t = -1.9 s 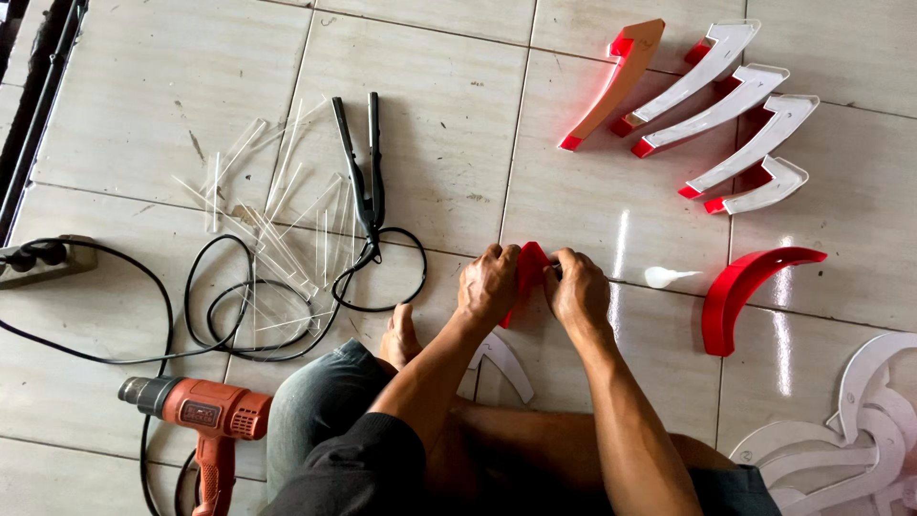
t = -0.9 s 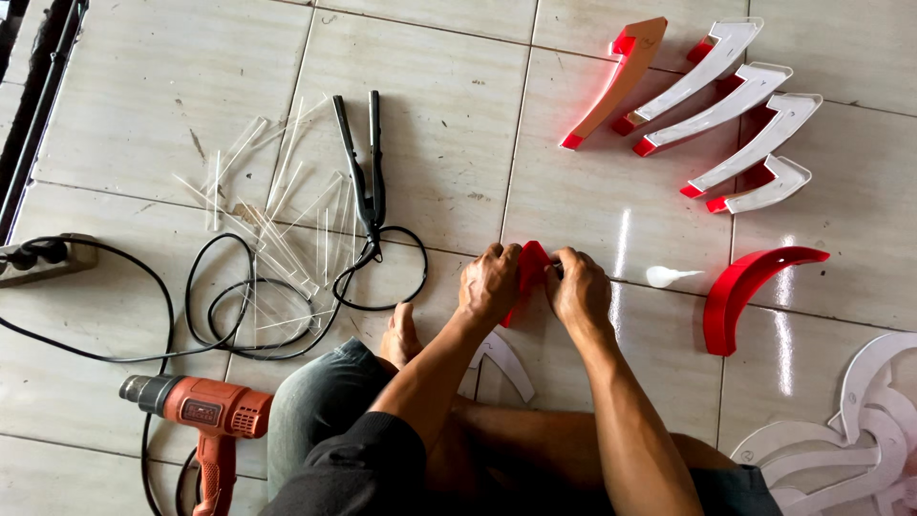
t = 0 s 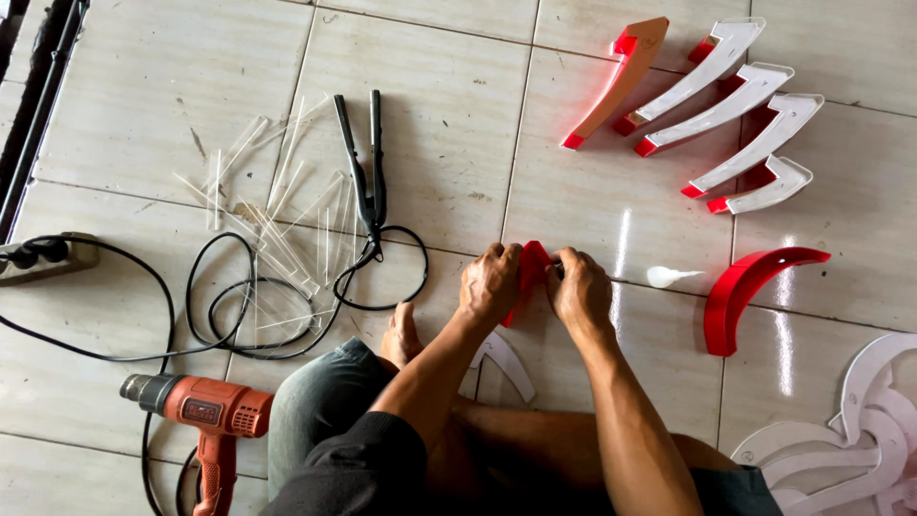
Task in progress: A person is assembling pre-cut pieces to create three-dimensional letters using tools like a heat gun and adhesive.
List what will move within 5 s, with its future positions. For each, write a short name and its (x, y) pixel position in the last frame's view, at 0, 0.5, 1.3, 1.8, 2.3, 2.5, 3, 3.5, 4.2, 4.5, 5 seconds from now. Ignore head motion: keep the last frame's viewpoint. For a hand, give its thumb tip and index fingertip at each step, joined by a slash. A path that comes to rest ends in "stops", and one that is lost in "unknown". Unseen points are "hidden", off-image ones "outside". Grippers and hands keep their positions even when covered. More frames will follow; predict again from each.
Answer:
red hook-shaped letter shell: (532, 268) (531, 269) (531, 269) (531, 268) (530, 267) (530, 266) (531, 262) (505, 245) stops
flat white hook-shaped letter piece: (504, 358) (504, 358) (504, 358) (504, 358) (504, 358) (504, 358) (504, 358) (504, 358) (504, 358) (504, 358) (570, 323)
bent clear acrylic strip: hidden hidden hidden hidden hidden hidden hidden (518, 207) (463, 233) (520, 255) (599, 267)
small dark metal block: hidden hidden hidden hidden hidden hidden hidden hidden (459, 302) (482, 298) (510, 293)
left hand: (514, 266)/(517, 257) (513, 266)/(517, 259) (513, 265)/(517, 257) (510, 265)/(517, 258) (513, 264)/(518, 255) (514, 263)/(517, 254) (515, 267)/(514, 262) (508, 225)/(502, 224) (469, 247)/(473, 247) (518, 266)/(524, 261) (537, 315)/(551, 311)
right hand: (549, 270)/(552, 262) (548, 269)/(552, 261) (548, 270)/(551, 261) (548, 270)/(553, 261) (547, 269)/(552, 260) (547, 269)/(552, 259) (548, 263)/(552, 259) (545, 275)/(556, 246) (518, 343)/(524, 323) (569, 287)/(566, 275) (617, 300)/(615, 295)

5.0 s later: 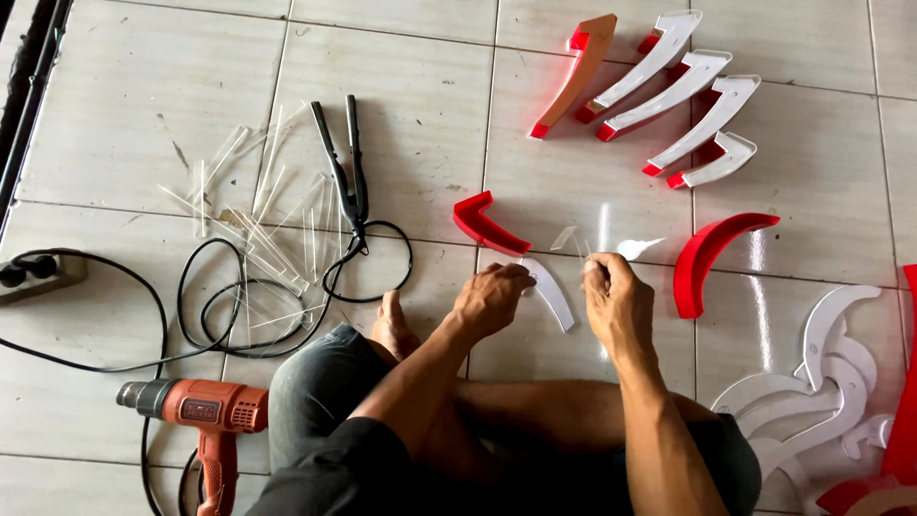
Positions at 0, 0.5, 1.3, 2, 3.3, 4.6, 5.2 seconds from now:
flat white hook-shaped letter piece: (546, 287) (546, 277) (532, 268) (531, 264) (533, 252) stops
bent clear acrylic strip: (570, 238) (549, 284) (531, 268) stops
small dark metal block: (491, 269) (510, 268) (508, 285) (503, 279) (502, 278) (499, 274) (507, 275)
left hand: (519, 290)/(531, 286) (525, 274)/(528, 267) (512, 290)/(519, 277) (506, 281)/(515, 272) stops
right hand: (589, 266)/(587, 263) (572, 285)/(567, 278) (558, 290)/(547, 280) stops

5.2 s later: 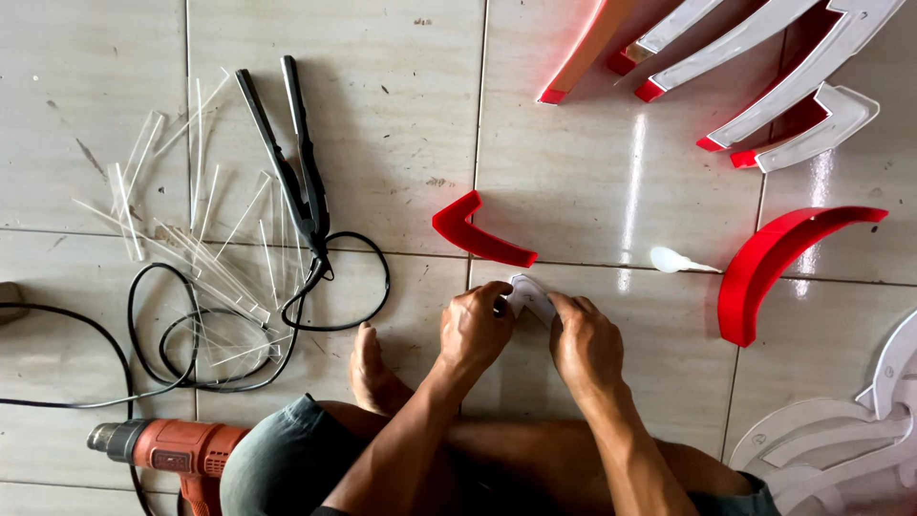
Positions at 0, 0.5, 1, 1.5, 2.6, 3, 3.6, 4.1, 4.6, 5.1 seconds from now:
flat white hook-shaped letter piece: (532, 294) (531, 293) (532, 296) (533, 297) (529, 301) (542, 305) (547, 319) (546, 305) (548, 303) (551, 317)
small dark metal block: hidden hidden hidden hidden (556, 324) (566, 320) (636, 345) (567, 314) (567, 317) (576, 320)
left hand: (502, 308)/(511, 293) (501, 308)/(505, 290) (507, 311)/(515, 304) (505, 313)/(511, 291) (501, 318)/(525, 293) (508, 316)/(533, 291) stops
right hand: (563, 317)/(550, 301) (563, 316)/(549, 300) (562, 318)/(548, 302) (561, 317)/(549, 302) (556, 317)/(544, 301) (558, 316)/(554, 300) (644, 316)/(645, 303) (565, 320)/(563, 310) (565, 321)/(568, 319) (654, 336)/(660, 330)

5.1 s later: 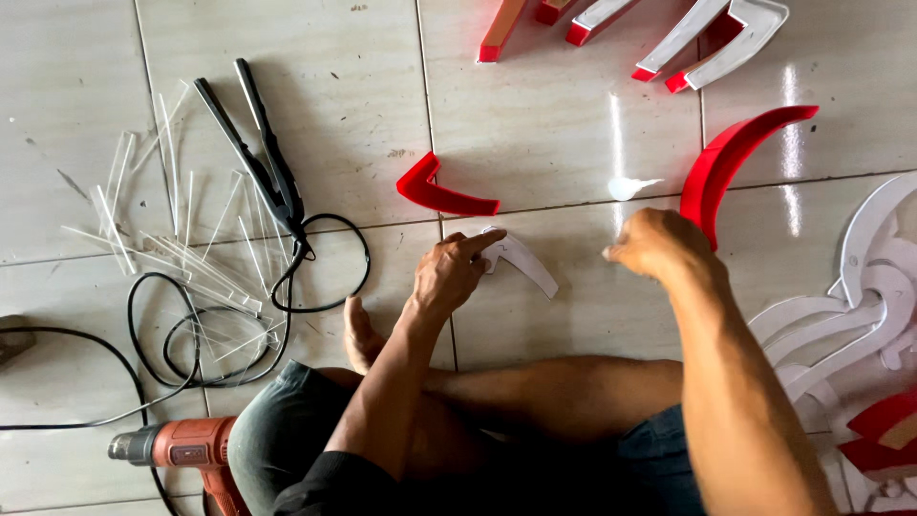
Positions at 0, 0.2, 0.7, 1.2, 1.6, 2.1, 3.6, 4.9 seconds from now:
flat white hook-shaped letter piece: (519, 257) (513, 257) (507, 260) (496, 250) (501, 250) stops
small dark metal block: (543, 258) (546, 258) (554, 257) (525, 267) hidden hidden hidden (526, 264)
left hand: (484, 264)/(501, 233) (481, 262)/(498, 235) (478, 265)/(494, 237) (476, 267)/(481, 223) (482, 261)/(481, 253) (480, 270)/(478, 254) (481, 261)/(480, 253) (472, 260)/(494, 242)
right hand: (613, 254)/(621, 251) (624, 232)/(656, 200) (539, 270)/(542, 254) (525, 260)/(521, 255) stops

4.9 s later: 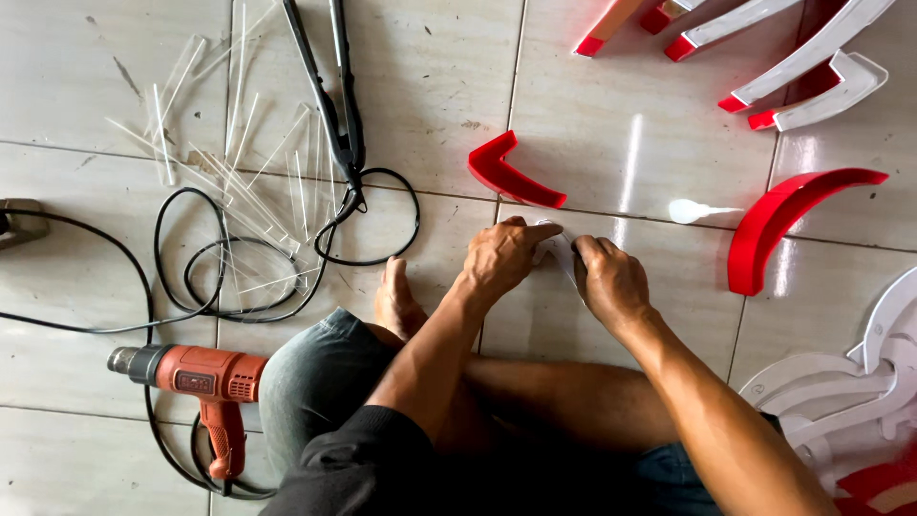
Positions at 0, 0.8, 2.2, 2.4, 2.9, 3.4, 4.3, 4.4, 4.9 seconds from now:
small white glue bottle: (689, 211) (662, 231) (563, 296) (562, 301) (566, 304) (563, 295) (659, 228) stops
small dark metal block: (579, 262) hidden hidden hidden hidden hidden (670, 239) (672, 237) (595, 250)
right hand: (582, 260)/(576, 253) (649, 241)/(657, 235) (557, 304)/(566, 311) (560, 312)/(567, 318) (567, 305)/(568, 315) (559, 299)/(557, 299) (651, 239)/(655, 218) (652, 245)/(666, 217) (577, 256)/(575, 245)

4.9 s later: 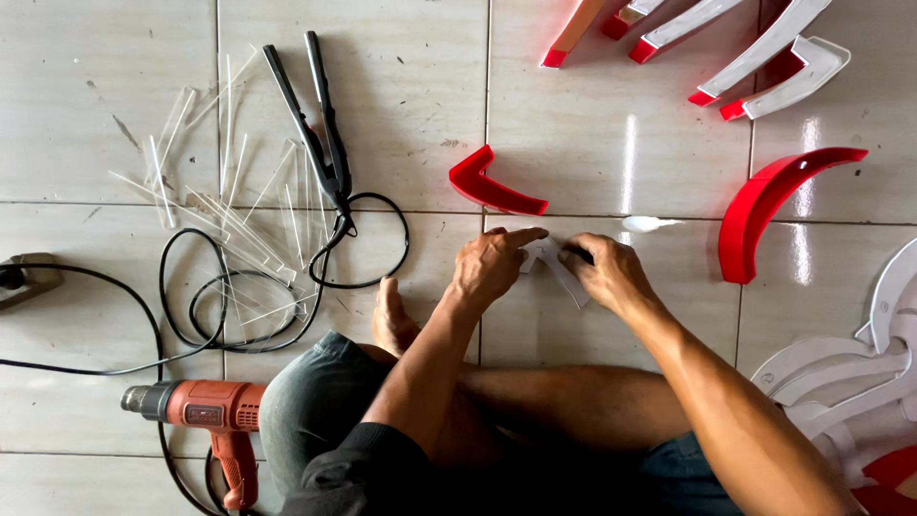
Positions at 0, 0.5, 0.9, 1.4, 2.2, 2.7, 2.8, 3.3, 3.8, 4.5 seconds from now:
flat white hook-shaped letter piece: (556, 264) (558, 264) (558, 264) (556, 265) (552, 259) (546, 249) (542, 249) (529, 263) (545, 248) (543, 236)
left hand: (523, 253)/(543, 234) (522, 253)/(542, 233) (522, 252)/(542, 233) (521, 254)/(544, 230) (524, 256)/(514, 202) (523, 255)/(517, 211) (523, 255)/(517, 211) (507, 246)/(514, 237) (528, 257)/(525, 250) (528, 260)/(530, 249)
right hand: (562, 259)/(560, 249) (559, 257)/(561, 247) (558, 256)/(561, 247) (559, 257)/(561, 246) (561, 257)/(561, 248) (558, 278)/(563, 248) (557, 291)/(564, 255) (566, 254)/(536, 240) (559, 253)/(560, 243) (541, 256)/(537, 247)

